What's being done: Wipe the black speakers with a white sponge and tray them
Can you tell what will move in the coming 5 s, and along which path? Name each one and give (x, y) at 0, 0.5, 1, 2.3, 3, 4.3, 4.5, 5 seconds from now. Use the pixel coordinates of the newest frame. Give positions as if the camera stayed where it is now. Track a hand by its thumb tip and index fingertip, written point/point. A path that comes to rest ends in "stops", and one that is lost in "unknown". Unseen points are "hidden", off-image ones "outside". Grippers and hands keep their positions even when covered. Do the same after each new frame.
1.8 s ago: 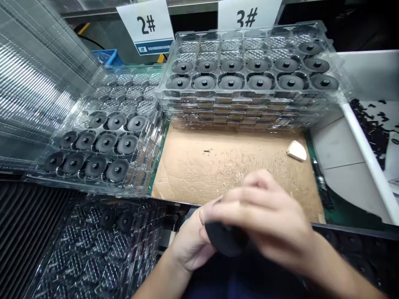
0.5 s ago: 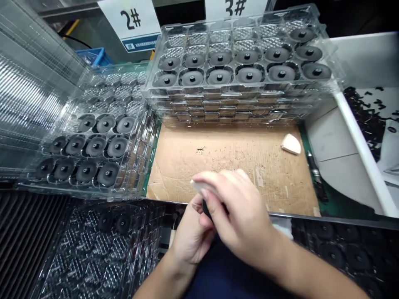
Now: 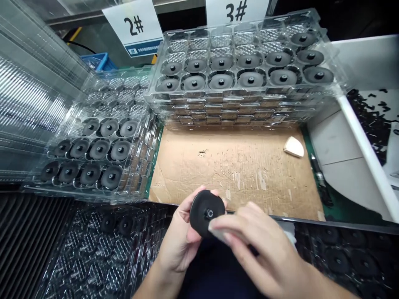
black speaker: (208, 213) (206, 206) (201, 193) (198, 195) (197, 199) (206, 209) (208, 204) (219, 206)
white wedge sponge: (218, 231) (222, 206) (228, 193) (214, 210) (211, 206) (206, 200) (217, 226) (225, 187)
left hand: (202, 228)/(206, 189) (205, 225)/(200, 184) (194, 202)/(196, 180) (198, 204)/(192, 180) (201, 211)/(194, 183) (211, 205)/(210, 191) (215, 213)/(208, 185) (218, 219)/(212, 186)
right hand: (227, 229)/(208, 226) (234, 215)/(220, 205) (230, 194)/(220, 189) (219, 211)/(207, 199) (216, 210)/(198, 201) (208, 203)/(194, 201) (210, 211)/(195, 210) (236, 203)/(220, 202)

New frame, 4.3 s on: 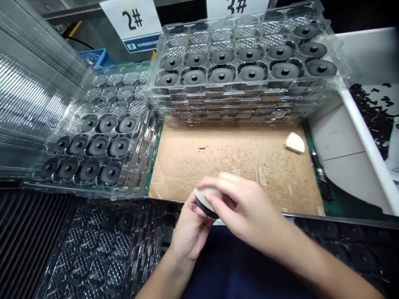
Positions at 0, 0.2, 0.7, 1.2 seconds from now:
black speaker: (206, 207) (209, 202) (219, 203) (223, 216)
white wedge sponge: (206, 198) (217, 223) (225, 184) (210, 190)
left hand: (212, 203)/(210, 190) (216, 210)/(208, 183) (218, 216)/(213, 184) (223, 213)/(224, 198)
right hand: (209, 201)/(195, 198) (211, 208)/(196, 208) (237, 200)/(220, 199) (228, 195)/(209, 194)

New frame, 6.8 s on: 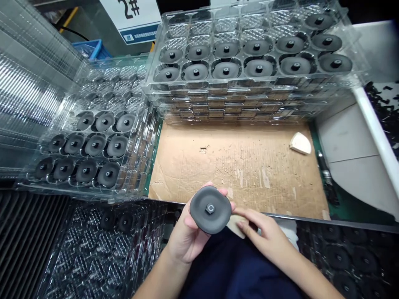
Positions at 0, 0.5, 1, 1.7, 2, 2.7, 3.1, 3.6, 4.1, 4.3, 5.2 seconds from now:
black speaker: (210, 209) (221, 224) (219, 215) (211, 192) (212, 192) (209, 206) (207, 215) (216, 220) (218, 224) (223, 225) (208, 220)
white wedge sponge: (236, 225) (217, 202) (197, 194) (198, 208) (196, 209) hidden hidden (228, 209) (255, 235) (268, 213) (248, 178)
left hand: (193, 221)/(212, 187) (214, 234)/(226, 203) (210, 220)/(217, 192) (209, 212)/(212, 185) (210, 223)/(214, 194) unknown
right hand: (240, 217)/(231, 210) (226, 212)/(206, 212) (230, 198)/(208, 197) (225, 217)/(206, 202) (222, 221)/(203, 207) (227, 216)/(203, 217) (233, 210)/(224, 208) (240, 210)/(215, 217) (261, 235)/(248, 228) (265, 224)/(252, 204) (250, 182)/(243, 173)

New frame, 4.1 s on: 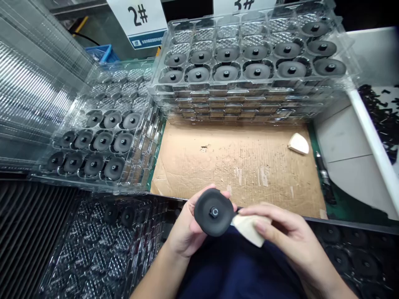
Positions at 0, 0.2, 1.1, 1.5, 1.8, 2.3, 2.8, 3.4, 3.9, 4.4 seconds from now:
black speaker: (214, 213) (218, 214) (205, 210) (209, 210) (227, 214) (225, 223) (233, 239) (242, 241) outside outside
white wedge sponge: (251, 228) (262, 206) (246, 176) stops
left hand: (199, 229)/(214, 187) (210, 234)/(219, 191) (187, 227)/(201, 185) (183, 213)/(212, 188) (231, 239)/(208, 192) (234, 249)/(205, 183) (247, 280)/(223, 188) (251, 279)/(232, 202) (273, 267)/(294, 252) (279, 261)/(299, 254)
right hand: (254, 224)/(242, 218) (256, 211)/(244, 193) (247, 178)/(240, 170) (244, 193)/(235, 183) (239, 202)/(229, 197) (240, 228)/(232, 204) (245, 252)/(245, 249) (275, 262)/(263, 245) outside outside

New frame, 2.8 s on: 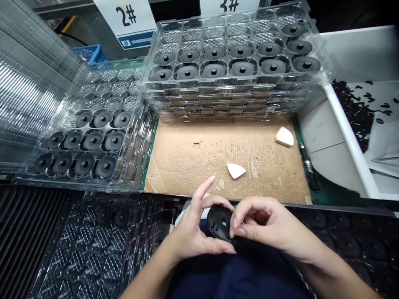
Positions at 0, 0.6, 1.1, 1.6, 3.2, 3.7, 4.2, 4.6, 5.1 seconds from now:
black speaker: (221, 223) (230, 226) (390, 288) outside hidden hidden hidden hidden hidden
white wedge sponge: (236, 170) (236, 170) (236, 170) (236, 170) (236, 170) (236, 170) (225, 176) (199, 199) (208, 171)
black speaker: hidden hidden hidden hidden outside (211, 197) (192, 183) (199, 187) (215, 199)
left hand: (234, 258)/(211, 178) (238, 257)/(219, 189) (261, 250)/(279, 234) (266, 244)/(284, 235) (201, 171)/(206, 165) (196, 188)/(207, 176) (178, 183)/(186, 169) (201, 187)/(202, 170) (211, 205)/(214, 175)
right hand: (231, 233)/(232, 230) (259, 240)/(248, 227) (396, 281)/(390, 279) outside (338, 130)/(345, 44) (205, 213)/(207, 173) (225, 175)/(222, 171) (198, 193)/(183, 188) (227, 192)/(206, 186)

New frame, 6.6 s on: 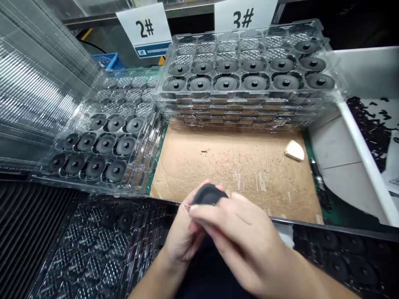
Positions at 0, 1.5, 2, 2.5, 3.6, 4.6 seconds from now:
white wedge sponge: (195, 209) hidden (236, 183) (199, 202) hidden (205, 213)
black speaker: hidden (220, 232) (201, 208) (210, 201) hidden (214, 232)
right hand: (219, 219)/(199, 210) (227, 217)/(203, 217) (235, 187)/(224, 181) (227, 208)/(211, 190) (222, 210)/(201, 210) (228, 215)/(205, 219)

